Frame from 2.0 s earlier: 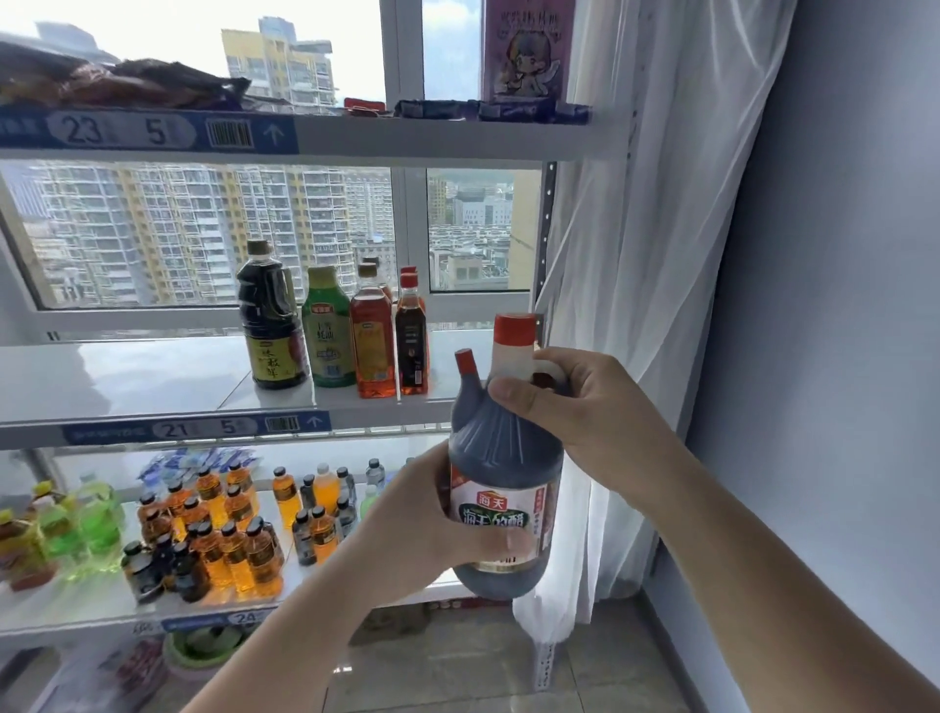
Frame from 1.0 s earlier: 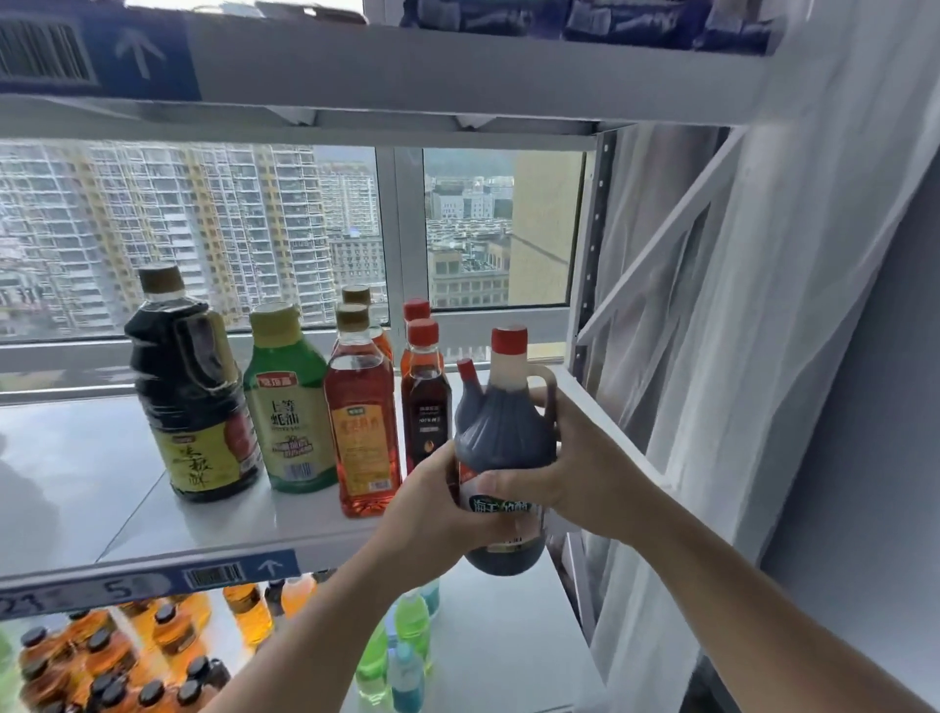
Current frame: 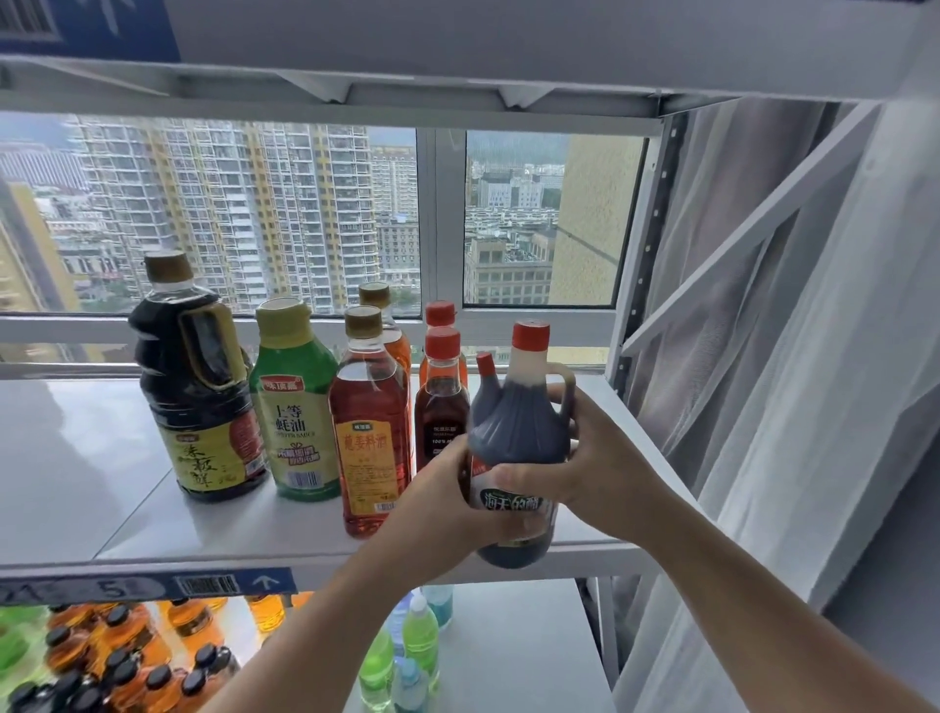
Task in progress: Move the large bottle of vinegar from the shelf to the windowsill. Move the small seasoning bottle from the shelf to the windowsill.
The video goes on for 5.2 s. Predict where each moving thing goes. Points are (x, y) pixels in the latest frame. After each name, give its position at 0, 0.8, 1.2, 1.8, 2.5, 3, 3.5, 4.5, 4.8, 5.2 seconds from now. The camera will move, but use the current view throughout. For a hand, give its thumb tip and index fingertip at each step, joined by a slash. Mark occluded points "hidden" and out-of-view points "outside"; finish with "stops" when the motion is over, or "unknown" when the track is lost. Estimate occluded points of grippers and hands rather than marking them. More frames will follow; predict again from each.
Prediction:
dark vinegar bottle with red cap and spout: (519, 456) (505, 439) (510, 431) (510, 434) (510, 434) (510, 434) (510, 434) hidden hidden hidden
left hand: (540, 520)/(514, 449) (467, 535)/(459, 501) (452, 540)/(444, 508) (451, 564)/(450, 535) (539, 686)/(535, 654) outside unknown
right hand: (491, 476)/(515, 390) (487, 454)/(506, 388) (491, 455)/(513, 385) (518, 470)/(554, 422) (656, 663)/(669, 629) outside unknown

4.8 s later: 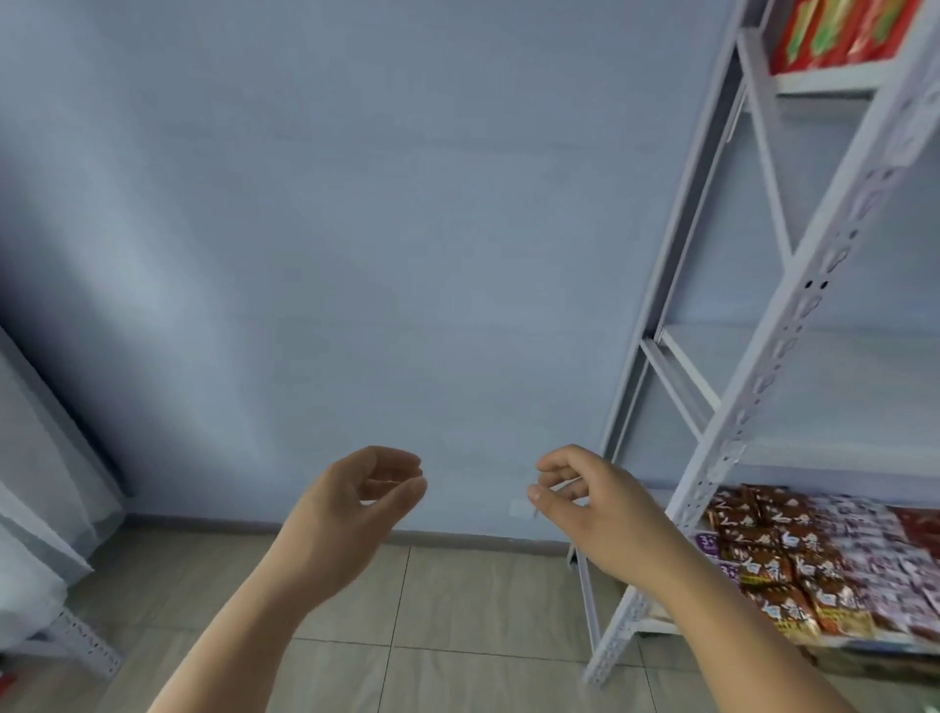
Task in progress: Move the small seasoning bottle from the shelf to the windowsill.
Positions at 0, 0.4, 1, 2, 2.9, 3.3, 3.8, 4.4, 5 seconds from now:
left hand: (417, 476)/(419, 467) (625, 483)/(619, 472) (828, 463)/(829, 460) outside outside outside outside outside outside
right hand: (529, 484)/(534, 467) (725, 497)/(717, 477) (936, 483)/(922, 465) outside outside outside outside outside outside

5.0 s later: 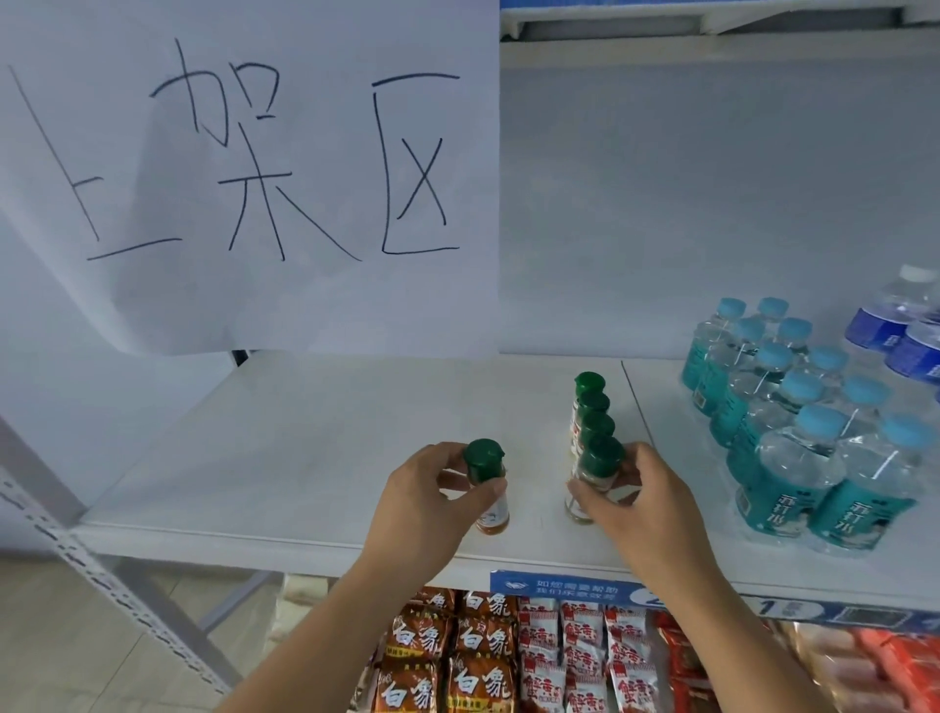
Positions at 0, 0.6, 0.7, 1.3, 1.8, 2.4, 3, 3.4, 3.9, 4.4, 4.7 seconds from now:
small green-capped seasoning bottle: (488, 485) (166, 534) (44, 566) outside outside outside outside outside outside outside outside
small green-capped seasoning bottle: (593, 479) (267, 514) (150, 545) outside outside outside outside outside outside outside outside
left hand: (495, 472)/(485, 455) (160, 525)/(154, 500) (34, 559)/(29, 533) outside outside outside outside outside outside outside outside
right hand: (567, 490)/(595, 465) (235, 541)/(258, 486) (114, 577)/(138, 524) outside outside outside outside outside outside outside outside

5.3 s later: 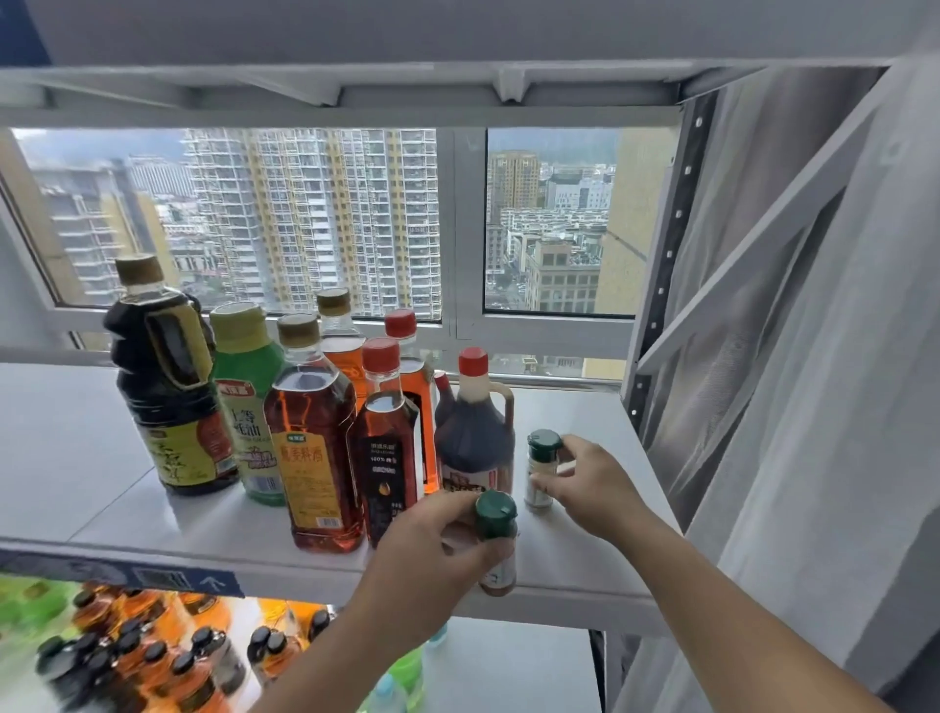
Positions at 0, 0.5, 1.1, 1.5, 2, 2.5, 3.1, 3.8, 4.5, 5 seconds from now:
small green-capped seasoning bottle: (496, 542) (497, 548) (491, 542) (510, 527) (544, 525) (552, 471) (543, 452) stops
small green-capped seasoning bottle: (542, 469) (541, 439) (543, 427) (540, 419) stops
left hand: (506, 540)/(505, 509) (510, 543)/(506, 511) (501, 540)/(499, 507) (523, 525)/(520, 492) (555, 524)/(546, 487) (480, 544)/(480, 535) (457, 560)/(459, 554) (459, 695)/(462, 679) outside unknown
right hand: (534, 474)/(538, 453) (536, 453)/(540, 431) (536, 441)/(549, 417) (550, 509)/(557, 485) (536, 555)/(549, 537) (538, 498)/(553, 486) (529, 478)/(547, 465) (616, 652)/(632, 629) unknown

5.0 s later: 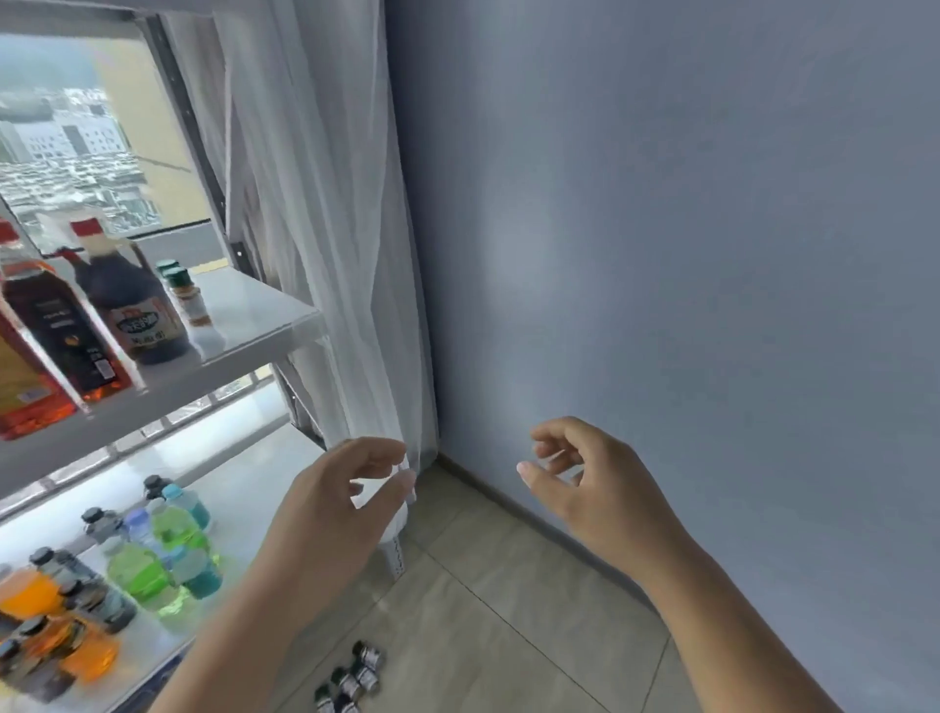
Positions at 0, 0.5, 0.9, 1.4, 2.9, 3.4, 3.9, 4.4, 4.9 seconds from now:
left hand: (402, 472)/(410, 457) (604, 608)/(610, 574) outside unknown
right hand: (520, 464)/(529, 438) (781, 663)/(788, 615) outside unknown

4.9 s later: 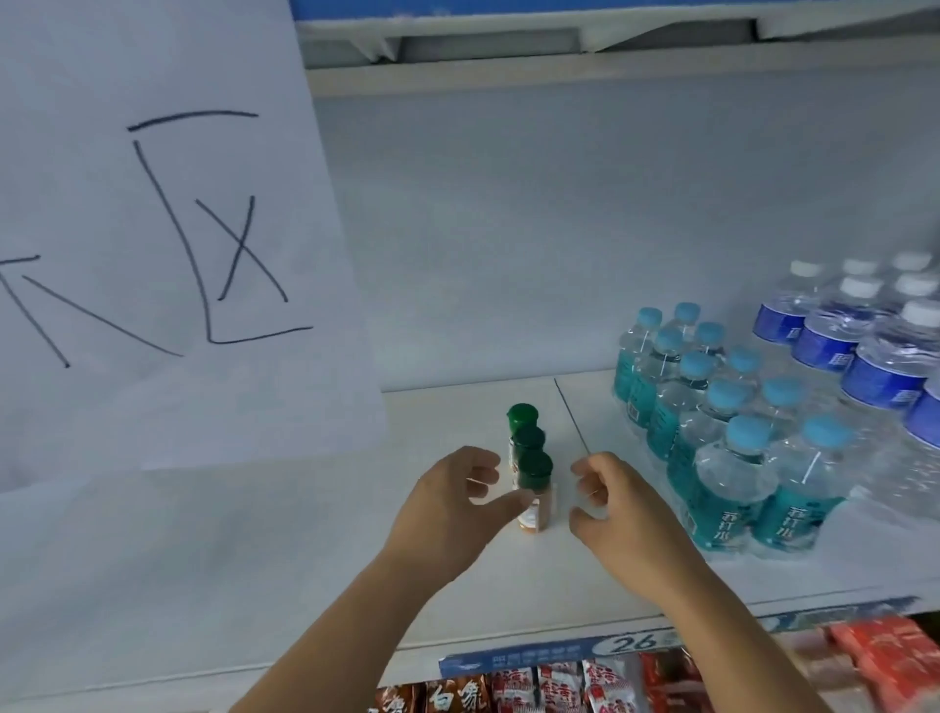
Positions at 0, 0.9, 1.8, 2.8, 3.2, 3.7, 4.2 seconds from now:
small green-capped seasoning bottle: (535, 491) (463, 491) (273, 568) hidden hidden hidden hidden
small green-capped seasoning bottle: (527, 447) (530, 463) (377, 510) outside outside outside outside
left hand: (528, 490)/(499, 460) (471, 474)/(455, 464) (271, 546)/(261, 533) unknown
right hand: (564, 512)/(573, 469) (522, 471)/(542, 445) (349, 532)/(367, 487) outside unknown

